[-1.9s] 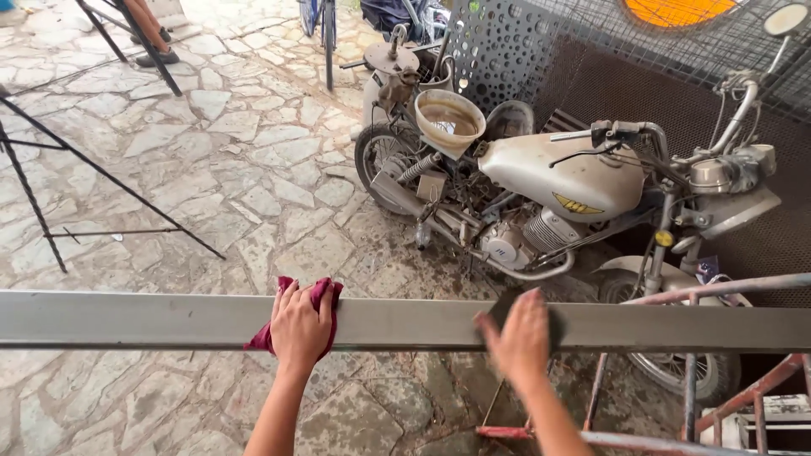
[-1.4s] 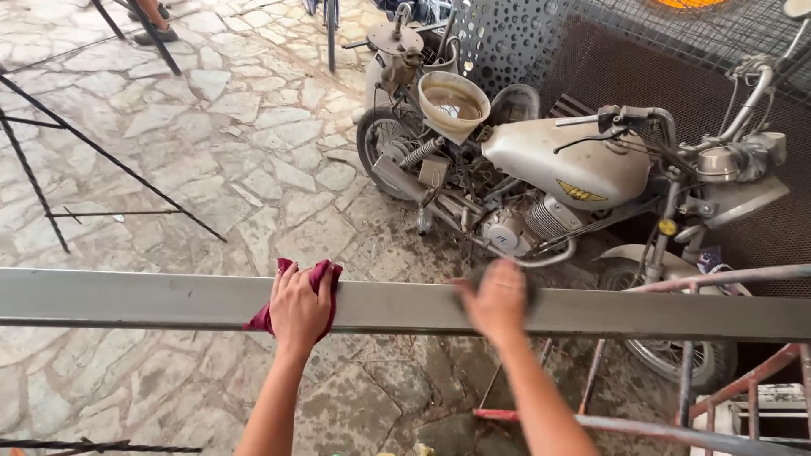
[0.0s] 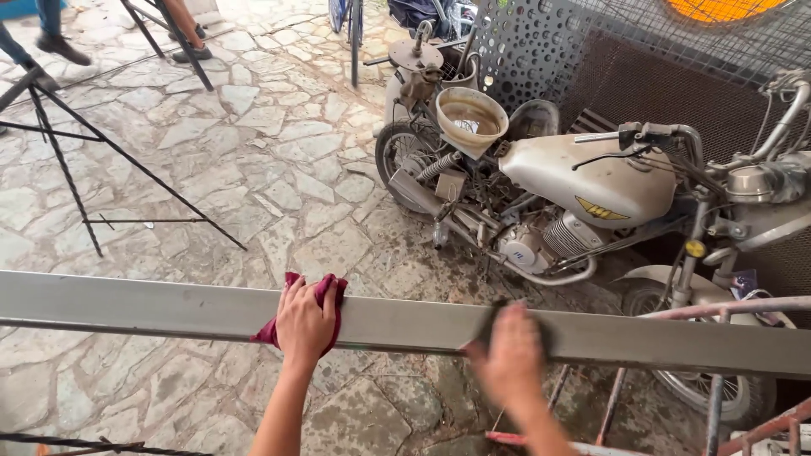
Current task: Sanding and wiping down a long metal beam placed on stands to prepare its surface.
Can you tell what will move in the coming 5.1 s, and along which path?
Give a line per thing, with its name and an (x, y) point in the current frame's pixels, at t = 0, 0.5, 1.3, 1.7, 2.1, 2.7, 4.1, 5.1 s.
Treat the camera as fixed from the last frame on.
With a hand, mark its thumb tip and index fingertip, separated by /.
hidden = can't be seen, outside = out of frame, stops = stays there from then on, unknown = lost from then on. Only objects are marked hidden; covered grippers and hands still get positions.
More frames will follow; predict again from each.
maroon cloth rag: (305, 312) (321, 317) (402, 320) (438, 322) stops
dark sanding pad: (514, 336) (571, 327) (577, 315) (587, 317) (561, 327) (556, 317) (578, 322) (531, 331)
left hand: (333, 287)/(325, 287) (353, 292)/(339, 290) (441, 302)/(415, 292) (476, 308)/(449, 296) stops
right hand: (462, 343)/(507, 304) (502, 315)/(548, 288) (518, 314)/(552, 284) (534, 320)/(566, 287) (508, 343)/(544, 299) (512, 340)/(533, 293) (519, 325)/(557, 293) (493, 333)/(535, 299)

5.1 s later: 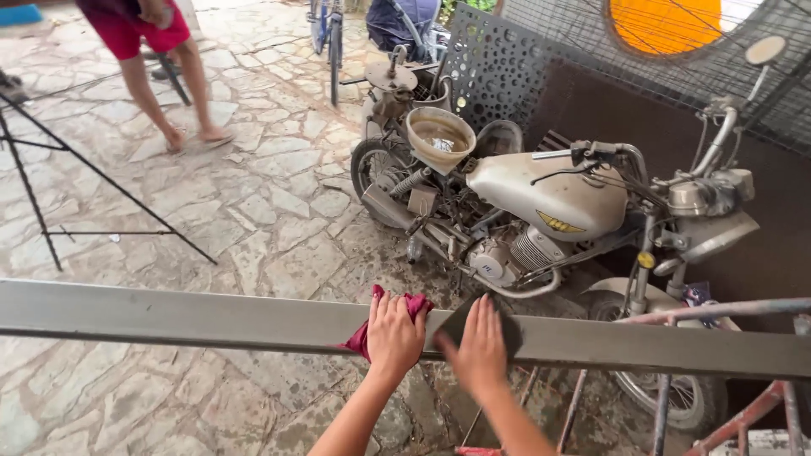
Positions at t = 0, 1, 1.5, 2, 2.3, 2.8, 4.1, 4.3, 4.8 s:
dark sanding pad: (479, 329) (550, 338) (524, 314) (486, 322) (528, 316) (507, 321) (701, 337) (547, 336) (563, 356)
right hand: (442, 332)/(484, 300) (506, 311)/(550, 301) (486, 299)/(519, 285) (454, 315)/(492, 295) (488, 298)/(525, 293) (477, 304)/(525, 295) (636, 314)/(686, 305) (526, 352)/(534, 314) (528, 378)/(546, 326)

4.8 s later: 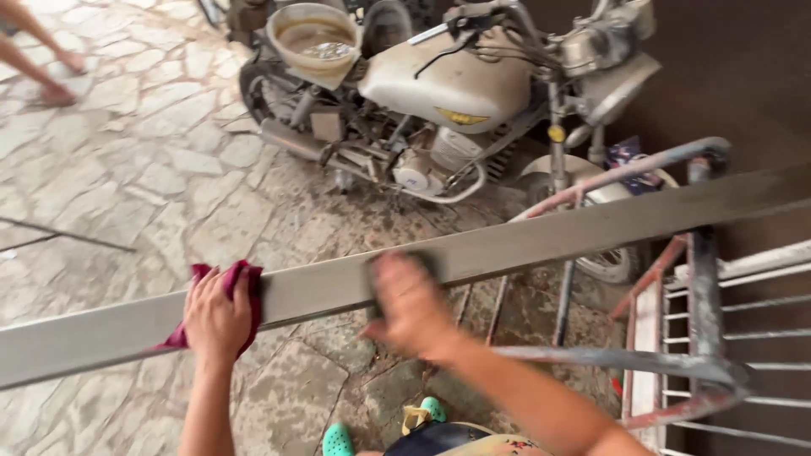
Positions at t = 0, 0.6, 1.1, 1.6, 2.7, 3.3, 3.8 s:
dark sanding pad: (403, 284) (346, 263) (330, 274) (328, 283) (340, 320) (386, 288) (442, 253)
right hand: (363, 319)/(385, 255) (298, 302)/(326, 241) (280, 314)/(313, 246) (280, 317)/(317, 257) (311, 365)/(323, 286) (344, 340)/(363, 272) (396, 267)/(436, 226)

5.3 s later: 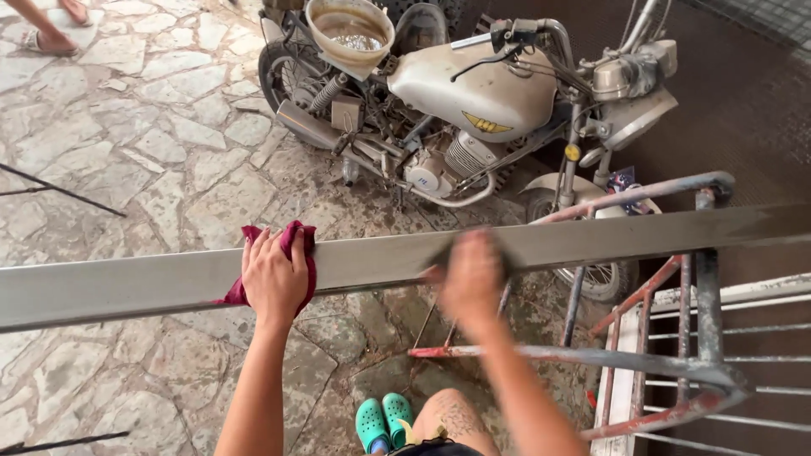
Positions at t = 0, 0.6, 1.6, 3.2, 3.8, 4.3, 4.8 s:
maroon cloth rag: (275, 265) (266, 269) (256, 270) (375, 254) (373, 259) (370, 254) (365, 259)
dark sanding pad: (471, 258) (564, 254) (374, 271) (546, 246) (586, 240) (551, 251) (573, 242)
left hand: (303, 234)/(288, 237) (321, 244)/(304, 236) (287, 241)/(274, 236) (395, 226)/(378, 222) (397, 227)/(377, 227) stops
right hand: (416, 272)/(460, 237) (515, 251)/(547, 227) (336, 306)/(363, 246) (530, 265)/(536, 220) (551, 255)/(568, 219) (510, 268)/(533, 226) (523, 245)/(556, 221)

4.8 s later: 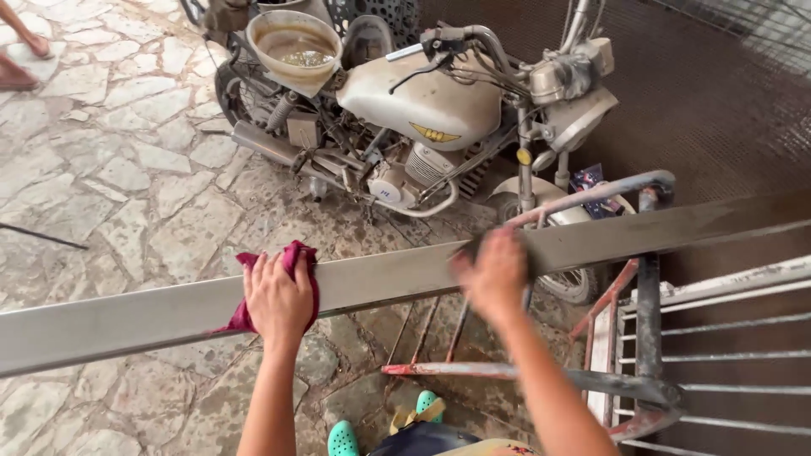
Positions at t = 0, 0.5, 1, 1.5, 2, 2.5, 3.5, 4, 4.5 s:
dark sanding pad: (497, 258) (483, 248) (383, 279) (391, 294) (479, 257) (469, 249) (459, 283) (505, 272) (501, 259)
right hand: (446, 264)/(479, 236) (423, 246)/(466, 222) (359, 297)/(383, 250) (348, 338)/(380, 265) (415, 269)/(457, 232) (426, 253)/(467, 228) (423, 306)/(455, 254) (457, 294)/(491, 246) (446, 283)/(474, 234)

